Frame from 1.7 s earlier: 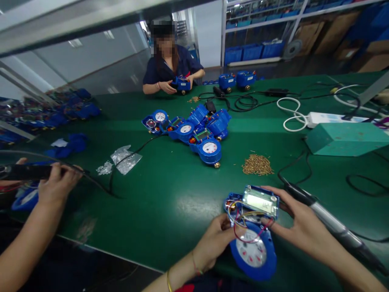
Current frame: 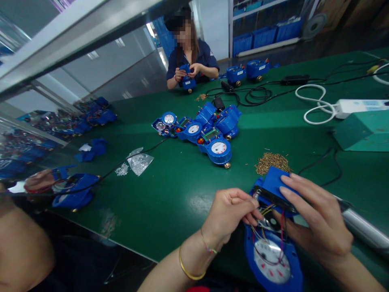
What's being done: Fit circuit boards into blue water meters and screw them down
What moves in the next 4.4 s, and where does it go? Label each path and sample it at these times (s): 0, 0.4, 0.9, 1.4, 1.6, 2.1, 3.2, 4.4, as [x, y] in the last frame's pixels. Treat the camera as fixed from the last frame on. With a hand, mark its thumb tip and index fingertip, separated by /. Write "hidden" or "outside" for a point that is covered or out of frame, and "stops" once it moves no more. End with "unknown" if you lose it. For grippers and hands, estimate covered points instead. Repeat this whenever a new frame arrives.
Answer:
blue water meter with white dial: [271, 249] [269, 247] [265, 245] [265, 245] [266, 245] [265, 245] [263, 242] [259, 240]
green LCD circuit board in blue cover: [275, 191] [273, 191] [272, 189] [273, 190] [273, 189] [272, 190] [269, 189] [264, 189]
left hand: [264, 201]/[255, 207] [262, 199]/[252, 201] [258, 198]/[249, 201] [261, 200]/[249, 204] [259, 200]/[249, 205] [259, 200]/[248, 202] [260, 201]/[246, 203] [252, 199]/[244, 198]
right hand: [277, 205]/[287, 191] [276, 204]/[284, 187] [272, 201]/[275, 185] [274, 202]/[277, 187] [271, 202]/[276, 186] [272, 201]/[274, 185] [269, 200]/[274, 183] [263, 201]/[269, 181]

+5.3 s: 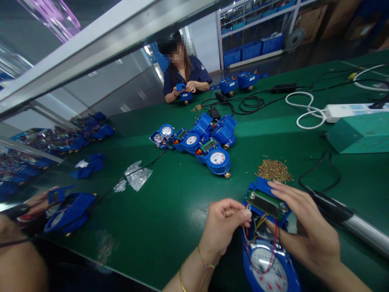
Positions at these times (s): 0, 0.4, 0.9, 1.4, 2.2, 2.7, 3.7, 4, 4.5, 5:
blue water meter with white dial: [266, 255] [265, 254] [263, 254] [261, 252] [273, 258] [290, 266] [285, 265] [287, 264] [291, 263] [289, 260]
green LCD circuit board in blue cover: [266, 202] [264, 202] [263, 203] [264, 203] [271, 207] [272, 205] [269, 203] [267, 202] [267, 202] [287, 214]
left hand: [256, 211]/[248, 214] [258, 214]/[247, 217] [257, 214]/[243, 214] [255, 212]/[244, 214] [269, 228]/[259, 189] [272, 226]/[259, 192] [273, 222]/[251, 195] [272, 222]/[250, 195] [269, 216]/[251, 194] [288, 237]/[269, 199]
right hand: [268, 214]/[270, 192] [262, 216]/[268, 191] [262, 215]/[267, 191] [262, 215]/[266, 190] [274, 224]/[269, 192] [330, 258]/[322, 238] [287, 257]/[275, 249] [288, 252]/[283, 248] [301, 242]/[290, 236] [297, 222]/[293, 228]

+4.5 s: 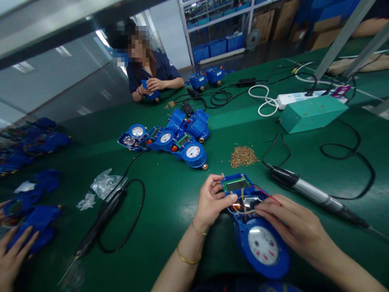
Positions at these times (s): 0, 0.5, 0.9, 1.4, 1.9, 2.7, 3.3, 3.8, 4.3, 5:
blue water meter with white dial: [258, 232] [257, 230] [253, 234] [253, 233] [251, 234] stops
green LCD circuit board in blue cover: [237, 185] [252, 191] [252, 197] [251, 199] [254, 198] [249, 197] [248, 196] [249, 196] [247, 195] [246, 194]
left hand: [239, 197]/[224, 181] [254, 211]/[238, 182] [259, 217]/[243, 187] [259, 216]/[242, 188] [259, 214]/[246, 193] [256, 213]/[239, 190] [250, 209]/[238, 190] [256, 216]/[237, 186] [257, 215]/[236, 186] [254, 210]/[236, 188]
right hand: [264, 212]/[256, 210] [261, 197]/[259, 202] [259, 197]/[256, 197] [313, 245]/[297, 237] [270, 220]/[268, 218] [266, 211]/[265, 209] [258, 206]/[259, 213] [261, 211]/[261, 216] [264, 215]/[263, 211] [256, 208]/[254, 208]

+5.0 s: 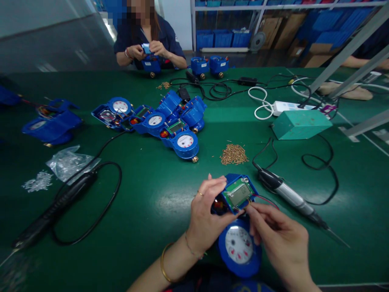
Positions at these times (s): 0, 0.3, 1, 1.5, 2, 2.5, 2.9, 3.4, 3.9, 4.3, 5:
blue water meter with white dial: [238, 234] [239, 234] [239, 234] [240, 233] [244, 235] [242, 233] [242, 233] [244, 234] [246, 234] [240, 233] [238, 234]
green LCD circuit board in blue cover: [239, 194] [239, 193] [238, 193] [241, 190] [245, 192] [242, 195] [243, 193] [246, 192] [248, 192] [241, 195] [237, 195]
left hand: [244, 211]/[230, 187] [238, 206]/[230, 188] [238, 208]/[229, 189] [231, 208]/[238, 198] [237, 211]/[248, 207] [238, 208]/[236, 188] [238, 207]/[235, 190] [234, 208]/[246, 202] [237, 210]/[251, 207] [243, 210]/[230, 184] [243, 214]/[225, 185]
right hand: [247, 208]/[243, 208] [246, 208]/[241, 210] [247, 206]/[245, 212] [250, 202]/[249, 213] [251, 205]/[256, 214] [250, 207]/[252, 216] [249, 206]/[244, 214] [254, 209]/[250, 213] [251, 207]/[252, 213] [251, 207]/[247, 211] [250, 206]/[250, 208]

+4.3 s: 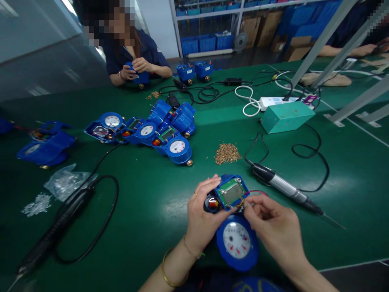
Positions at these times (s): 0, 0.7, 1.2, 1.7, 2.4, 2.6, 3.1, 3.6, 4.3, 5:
right hand: [243, 202]/[241, 207] [241, 202]/[242, 204] [237, 205]/[237, 210] [240, 208]/[240, 210] [239, 208]/[242, 208] [240, 208]/[242, 208] [241, 206]/[243, 207] [243, 205]/[241, 197] [240, 208]/[238, 198] [237, 206]/[241, 210]

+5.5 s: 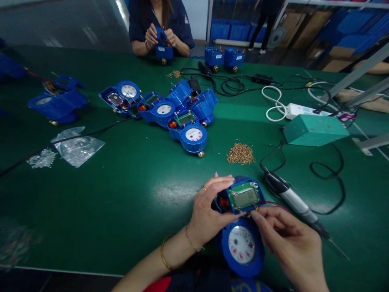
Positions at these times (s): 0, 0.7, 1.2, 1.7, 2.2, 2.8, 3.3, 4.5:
right hand: [253, 212]/[253, 215] [251, 213]/[252, 216] [253, 211]/[252, 215] [253, 215]/[252, 216] [262, 209]/[258, 204] [269, 213]/[255, 209] [264, 207]/[253, 206] [252, 209]/[251, 207]

